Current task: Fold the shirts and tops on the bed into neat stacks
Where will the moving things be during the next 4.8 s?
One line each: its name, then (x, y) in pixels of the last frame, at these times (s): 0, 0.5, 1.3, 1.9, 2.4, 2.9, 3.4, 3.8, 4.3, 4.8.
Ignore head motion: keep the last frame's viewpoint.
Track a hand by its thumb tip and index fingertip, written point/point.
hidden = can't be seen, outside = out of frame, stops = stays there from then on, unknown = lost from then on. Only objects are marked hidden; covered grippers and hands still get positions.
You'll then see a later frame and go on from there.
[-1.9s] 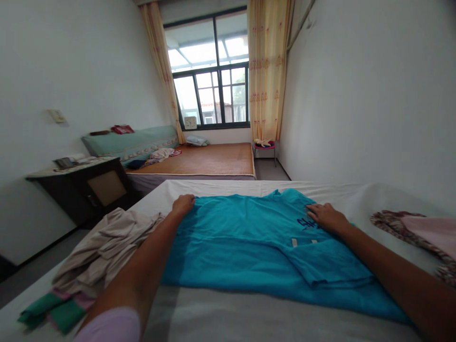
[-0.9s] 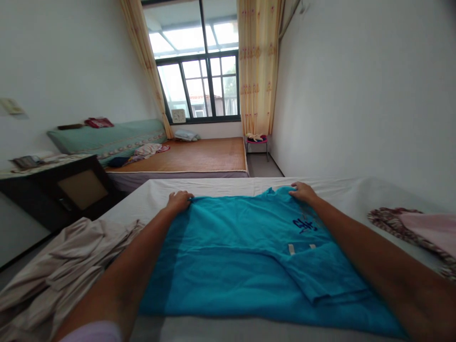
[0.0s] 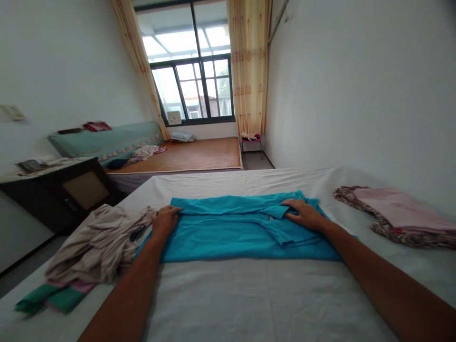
left hand: (177, 214)/(182, 209) (171, 218)/(179, 215) (254, 220)/(257, 215) (263, 228)/(275, 224) (282, 241)/(289, 236) (239, 207)/(236, 203) (175, 204)/(175, 202) (177, 203)/(180, 200) (173, 202)/(173, 201) (219, 211)/(220, 203)
right hand: (286, 214)/(282, 205) (294, 218)/(285, 207) (307, 222)/(299, 217) (304, 212)/(299, 216) (286, 220)/(280, 211) (278, 224)/(272, 214) (280, 219)/(274, 214) (288, 197)/(286, 197) (298, 193)/(302, 193) (267, 217)/(263, 208)

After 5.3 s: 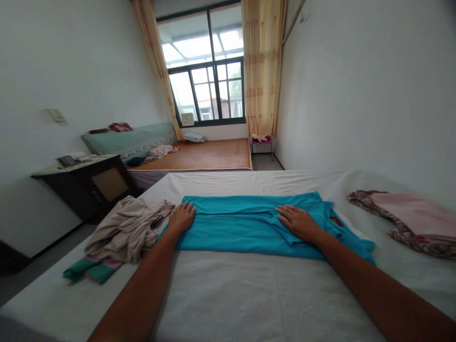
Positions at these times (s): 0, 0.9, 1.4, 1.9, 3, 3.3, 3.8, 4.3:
turquoise T-shirt: (253, 223) (253, 224) (252, 223) (279, 225) stops
left hand: (195, 209)/(194, 204) (185, 208)/(178, 208) (184, 209)/(184, 205) (240, 201)/(244, 197) (246, 215)/(248, 205) (242, 211)/(245, 205) (257, 220)/(257, 209) (237, 208)/(234, 202)
right hand: (279, 219)/(275, 210) (277, 220)/(273, 209) (267, 245)/(257, 232) (286, 215)/(279, 214) (271, 239)/(261, 223) (260, 242)/(250, 238) (260, 255)/(250, 244) (264, 265)/(250, 245)

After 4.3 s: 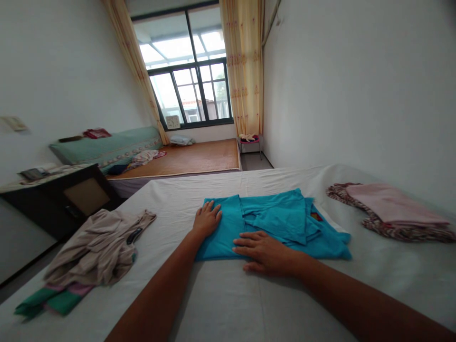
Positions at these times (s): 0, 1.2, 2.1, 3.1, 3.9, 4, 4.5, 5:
turquoise T-shirt: (265, 225) (223, 225) (257, 226) (253, 222) (255, 225) stops
left hand: (220, 213)/(219, 206) (172, 204)/(172, 203) unknown
right hand: (245, 271)/(232, 252) (284, 200)/(278, 202) (280, 199)/(274, 209) (266, 223)/(258, 212) (253, 210)/(247, 203) (246, 212)/(240, 205) (244, 209)/(239, 204) (271, 211)/(267, 203)

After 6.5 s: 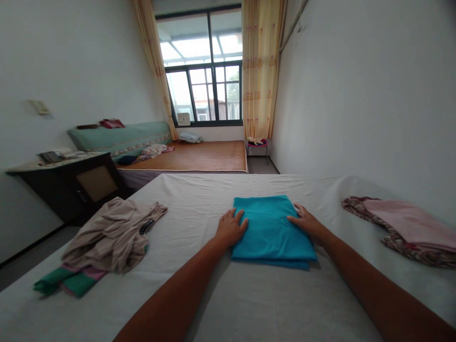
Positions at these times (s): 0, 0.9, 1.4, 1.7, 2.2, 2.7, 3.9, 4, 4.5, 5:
turquoise T-shirt: (269, 229) (289, 227) (403, 200) (438, 210) (427, 229) (402, 228) stops
beige buttoned top: (114, 235) (114, 235) (114, 235) (114, 235) (114, 235) (114, 235) (129, 222) (160, 214) (234, 214) (229, 218)
left hand: (247, 221)/(243, 211) (243, 216)/(245, 212) (242, 220)/(244, 215) (242, 219)/(244, 214) (242, 221)/(244, 215) (241, 225)/(244, 217) (182, 196)/(180, 199) (218, 193)/(216, 194) (227, 210)/(229, 206) (194, 215)/(191, 210)
right hand: (287, 215)/(291, 204) (296, 215)/(291, 209) (385, 182)/(374, 175) (443, 191)/(433, 186) (389, 214)/(383, 206) (266, 230)/(261, 218) (266, 220)/(259, 218) (273, 210)/(264, 211) (286, 206)/(283, 202) (283, 220)/(277, 211)

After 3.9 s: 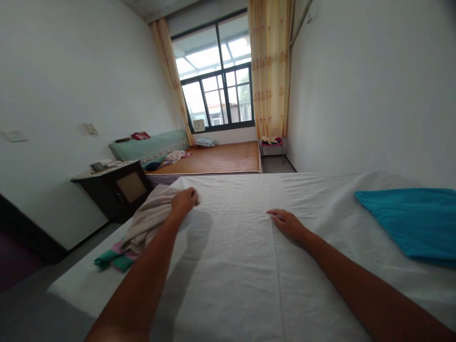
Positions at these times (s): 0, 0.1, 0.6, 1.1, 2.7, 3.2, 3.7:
beige buttoned top: (155, 215) (178, 209) (242, 209) (237, 213) (249, 205) (252, 210) (251, 215)
left hand: (196, 194)/(195, 197) (226, 191)/(225, 192) (236, 207)/(238, 204) (207, 211)/(205, 207) (223, 217)/(222, 201) (201, 206)/(206, 202) (210, 209)/(212, 202)
right hand: (273, 216)/(266, 214) (279, 207)/(272, 207) (293, 202)/(291, 199) (291, 216)/(285, 208) (296, 212)/(296, 197) (316, 195)/(323, 194) (303, 214)/(302, 208)

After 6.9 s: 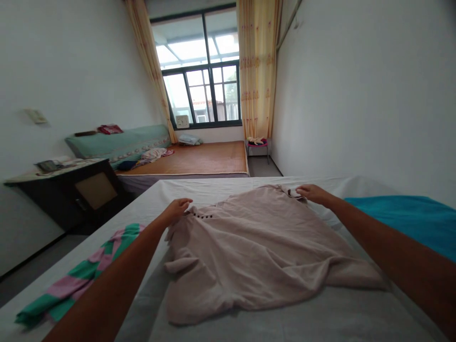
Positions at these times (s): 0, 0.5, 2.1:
beige buttoned top: (256, 252) (266, 250) (264, 242)
left hand: (194, 203)/(194, 203) (201, 223)/(208, 224) (226, 209)/(228, 209)
right hand: (294, 192)/(296, 194) (304, 176)/(302, 175) (303, 191)/(303, 192)

